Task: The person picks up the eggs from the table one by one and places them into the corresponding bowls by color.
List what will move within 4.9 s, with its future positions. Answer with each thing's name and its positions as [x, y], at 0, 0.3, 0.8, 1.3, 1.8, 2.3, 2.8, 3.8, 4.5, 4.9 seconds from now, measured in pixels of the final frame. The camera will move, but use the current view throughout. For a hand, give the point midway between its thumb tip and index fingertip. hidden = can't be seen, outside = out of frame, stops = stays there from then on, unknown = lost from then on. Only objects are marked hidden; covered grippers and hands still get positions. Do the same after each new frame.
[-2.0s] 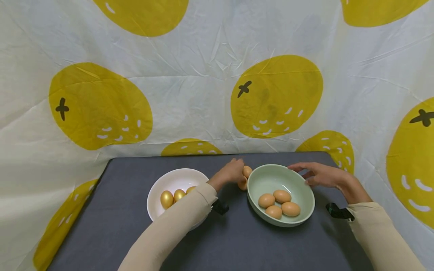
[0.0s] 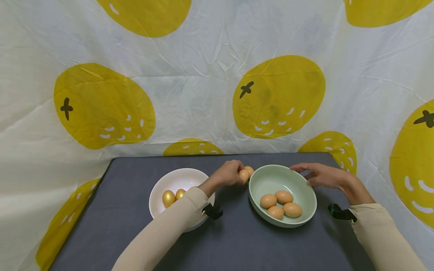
brown egg: [243, 176] [246, 174] [247, 173] [252, 171] [262, 175] [270, 181] [274, 185] [274, 189] stops
left hand: [248, 178] [251, 175] [253, 174] [258, 173] [268, 176] [276, 182] [279, 186] [279, 187] [274, 177] [265, 170]

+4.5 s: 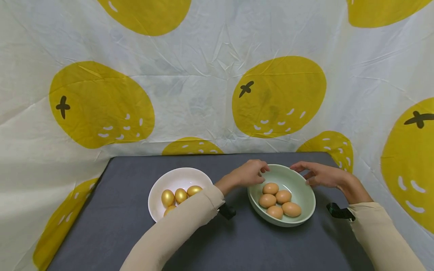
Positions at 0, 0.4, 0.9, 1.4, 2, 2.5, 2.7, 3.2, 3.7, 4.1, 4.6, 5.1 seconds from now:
brown egg: [248, 172] [248, 172] [248, 172] [248, 172] [248, 172] [247, 175] [246, 176] [243, 172] [245, 167] [253, 167] [259, 174] [261, 178]
left hand: [272, 176] [264, 169] [256, 164] [254, 164] [253, 168] [252, 176] [252, 177] [249, 173] [250, 170] [258, 169] [264, 174] [267, 179]

